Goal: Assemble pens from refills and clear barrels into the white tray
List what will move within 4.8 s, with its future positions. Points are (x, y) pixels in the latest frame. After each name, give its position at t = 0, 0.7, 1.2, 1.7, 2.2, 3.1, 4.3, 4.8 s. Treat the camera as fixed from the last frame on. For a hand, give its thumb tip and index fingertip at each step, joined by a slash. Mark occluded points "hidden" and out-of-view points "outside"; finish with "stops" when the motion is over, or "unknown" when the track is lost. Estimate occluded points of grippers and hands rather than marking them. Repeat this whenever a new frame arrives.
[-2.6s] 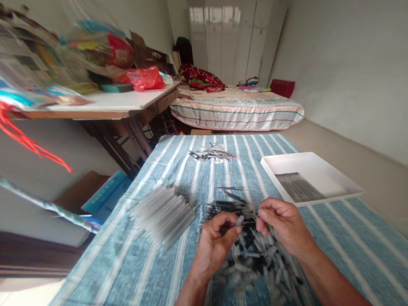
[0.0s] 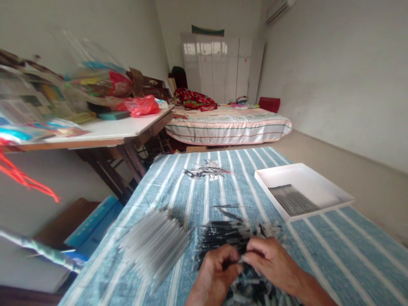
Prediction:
clear pen barrel: (241, 260) (243, 261) (245, 257) (241, 253) (214, 232) (214, 244) (218, 243) (222, 246)
left hand: (239, 268)/(236, 272) (241, 270)/(238, 274) (242, 266)/(245, 281) (239, 263)/(236, 271) (224, 239)/(221, 240) (213, 234)/(212, 238) (211, 233)/(208, 236) (217, 234)/(216, 239)
right hand: (244, 256)/(256, 266) (248, 255)/(260, 267) (249, 246)/(266, 264) (242, 240)/(257, 258) (251, 261)/(251, 264) (249, 256)/(246, 255) (240, 253)/(244, 252) (237, 255)/(240, 258)

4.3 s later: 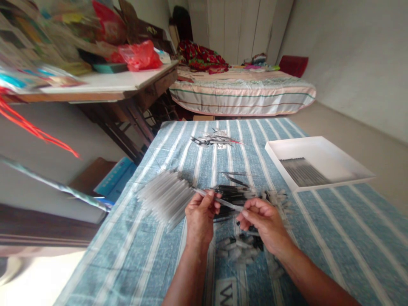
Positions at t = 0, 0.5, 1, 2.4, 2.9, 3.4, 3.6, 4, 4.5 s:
clear pen barrel: (222, 201) (226, 204) (227, 204) (313, 164) hidden hidden hidden hidden hidden
left hand: (216, 192)/(213, 195) (222, 194)/(220, 198) (222, 195)/(221, 199) (231, 196)/(229, 199) (227, 194)/(225, 195) (187, 192)/(187, 192) (190, 201)/(193, 203) (192, 207)/(194, 210) (194, 205)/(196, 210)
right hand: (243, 211)/(246, 210) (240, 212)/(242, 215) (241, 212)/(243, 215) (318, 165)/(320, 162) (318, 162)/(321, 157) unknown

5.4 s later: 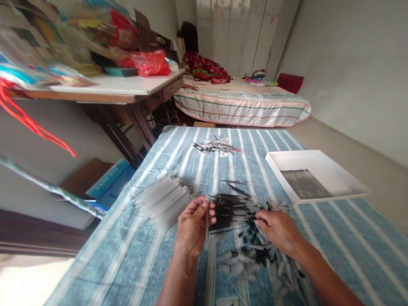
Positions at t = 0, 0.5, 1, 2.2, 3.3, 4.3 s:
clear pen barrel: (207, 218) (211, 218) (212, 221) (214, 221) (224, 220) (237, 225)
black pen refill: hidden hidden hidden hidden (256, 206) (243, 220)
left hand: (210, 204)/(206, 199) (215, 206)/(211, 197) (216, 207)/(213, 198) (219, 207)/(216, 201) (231, 218)/(233, 211) (239, 230)/(242, 220)
right hand: (258, 219)/(256, 222) (259, 215)/(257, 219) (257, 243)/(260, 251) (247, 236)/(249, 241) (271, 209)/(269, 211) (252, 223)/(248, 224)

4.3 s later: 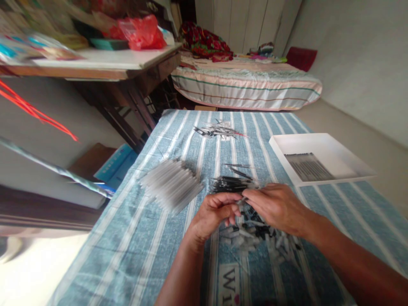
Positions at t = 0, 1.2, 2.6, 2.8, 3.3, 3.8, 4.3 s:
clear pen barrel: (237, 204) (242, 207) (245, 215) stops
left hand: (239, 208)/(242, 200) (243, 212)/(246, 202) (245, 222)/(247, 217) stops
right hand: (252, 202)/(248, 204) (249, 210)/(250, 209) (249, 212)/(248, 218) (249, 212)/(249, 219) (250, 211)/(254, 219) (249, 211)/(256, 220) (247, 210)/(254, 220)

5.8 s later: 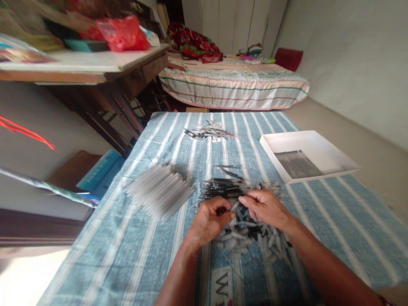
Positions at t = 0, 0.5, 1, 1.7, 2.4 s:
clear pen barrel: (234, 207) (218, 192) (214, 201) (216, 200) (221, 204)
left hand: (236, 214)/(232, 218) (224, 197)/(219, 202) (215, 191)/(213, 193) (215, 192)/(215, 196) (220, 194)/(219, 199)
right hand: (240, 200)/(252, 213) (247, 197)/(255, 206) (256, 208)/(257, 210) (251, 215)/(249, 216) (236, 223)/(231, 212)

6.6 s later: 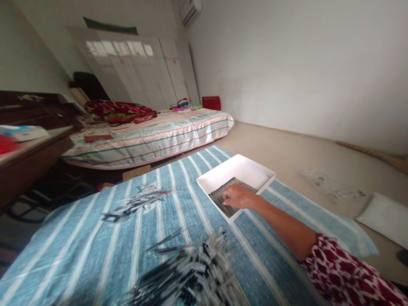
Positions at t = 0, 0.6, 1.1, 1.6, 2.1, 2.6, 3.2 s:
right hand: (224, 203)/(227, 202) (241, 248)/(244, 254) outside outside outside outside outside

